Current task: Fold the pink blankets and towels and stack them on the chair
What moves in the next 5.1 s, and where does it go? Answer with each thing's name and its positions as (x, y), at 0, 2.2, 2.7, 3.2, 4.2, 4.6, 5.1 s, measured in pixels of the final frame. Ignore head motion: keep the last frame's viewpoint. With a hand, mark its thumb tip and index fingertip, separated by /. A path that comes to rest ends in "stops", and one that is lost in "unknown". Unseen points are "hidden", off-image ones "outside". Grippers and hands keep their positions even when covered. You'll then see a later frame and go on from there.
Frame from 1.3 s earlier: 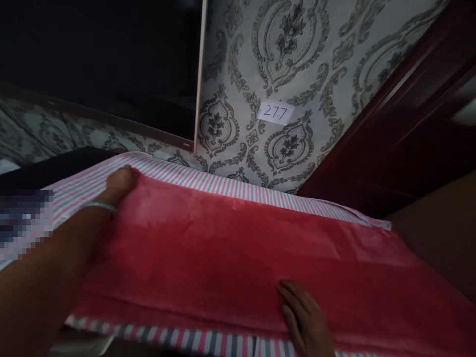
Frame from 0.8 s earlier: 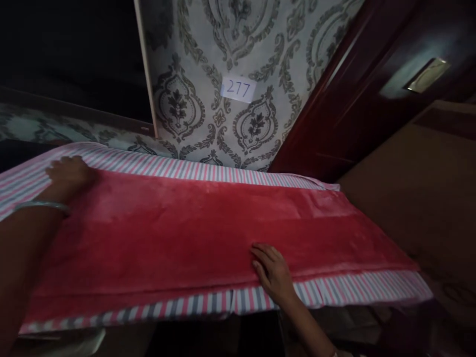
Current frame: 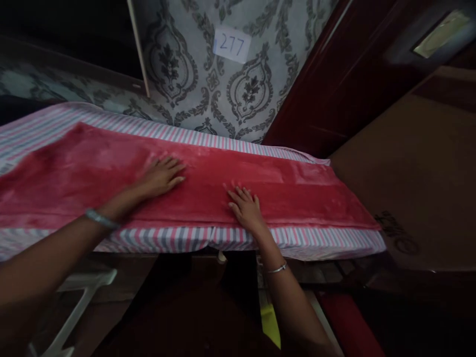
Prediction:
pink fleece blanket: (208, 185) (239, 183) (242, 190) (244, 191) (248, 194) (242, 190) (240, 191)
left hand: (182, 177)/(184, 166) (14, 236)/(40, 219) outside unknown

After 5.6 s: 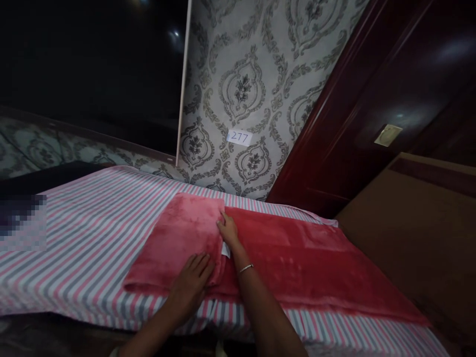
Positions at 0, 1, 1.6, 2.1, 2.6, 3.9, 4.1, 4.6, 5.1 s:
left hand: (198, 283)/(215, 264) (206, 286)/(221, 269) (201, 226)/(203, 215) (193, 228)/(190, 215) (184, 225)/(185, 214) stops
right hand: (218, 221)/(220, 210) (220, 222)/(218, 213) (212, 216)/(214, 206) (211, 218)/(213, 209) (209, 217)/(211, 209) (194, 209)/(198, 200) (197, 210)/(204, 202) (207, 210)/(215, 204) (197, 204)/(200, 197)

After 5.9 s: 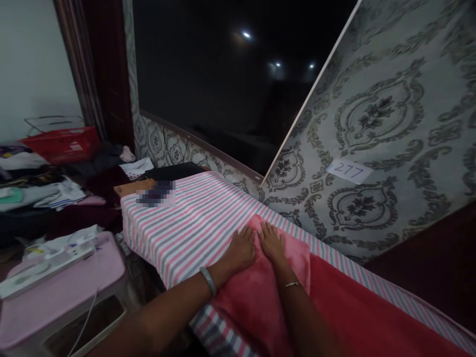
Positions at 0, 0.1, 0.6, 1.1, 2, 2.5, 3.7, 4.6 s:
pink fleece blanket: (327, 307) (329, 308) (342, 322) outside outside outside (372, 356) outside
left hand: (253, 248)/(255, 233) (253, 248)/(255, 233) (253, 246)/(255, 233) (255, 242)/(257, 230) (246, 270)/(252, 254) (248, 272)/(250, 254) (247, 270)/(249, 253) (299, 299)/(295, 305)
right hand: (260, 232)/(262, 223) (267, 234)/(269, 226) (287, 248)/(293, 241) (265, 270)/(271, 253) (248, 287)/(253, 265) (271, 328)/(280, 299) (293, 290)/(287, 273) (333, 332)/(321, 307)

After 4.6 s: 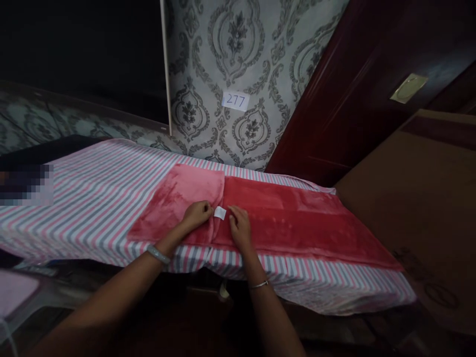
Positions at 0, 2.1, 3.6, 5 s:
pink fleece blanket: (253, 215) (249, 212) (244, 217) (238, 212)
left hand: (211, 210)/(209, 215) (199, 201)/(198, 204) (198, 239)/(197, 219) (190, 201)/(185, 188)
right hand: (231, 216)/(226, 207) (202, 222)/(201, 212) (204, 216)/(208, 202) (194, 206)/(199, 193)

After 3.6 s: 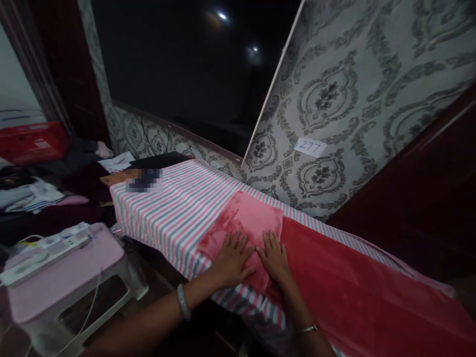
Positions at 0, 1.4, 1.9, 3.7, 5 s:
pink fleece blanket: (309, 270) (300, 261) (307, 267) (304, 257) (306, 257)
left hand: (254, 272)/(254, 249) (249, 226)/(245, 212) (252, 203)/(250, 194) (263, 222)/(265, 212) (250, 189)/(249, 187)
right hand: (259, 247)/(264, 234) (251, 233)/(256, 221) (263, 215)/(269, 207) (255, 251)/(259, 237) (262, 251)/(258, 232)

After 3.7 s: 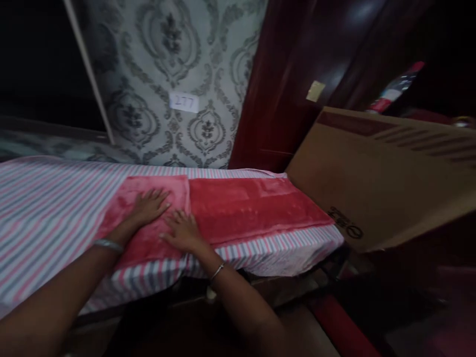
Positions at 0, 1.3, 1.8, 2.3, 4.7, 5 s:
pink fleece blanket: (212, 210) (208, 210) (168, 214) (170, 217) stops
left hand: (165, 203)/(167, 192) (122, 177)/(124, 175) unknown
right hand: (160, 236)/(163, 220) (164, 231)/(154, 217) (111, 253)/(103, 233) (245, 214)/(241, 208) (241, 221)/(232, 209) (219, 239)/(208, 225)

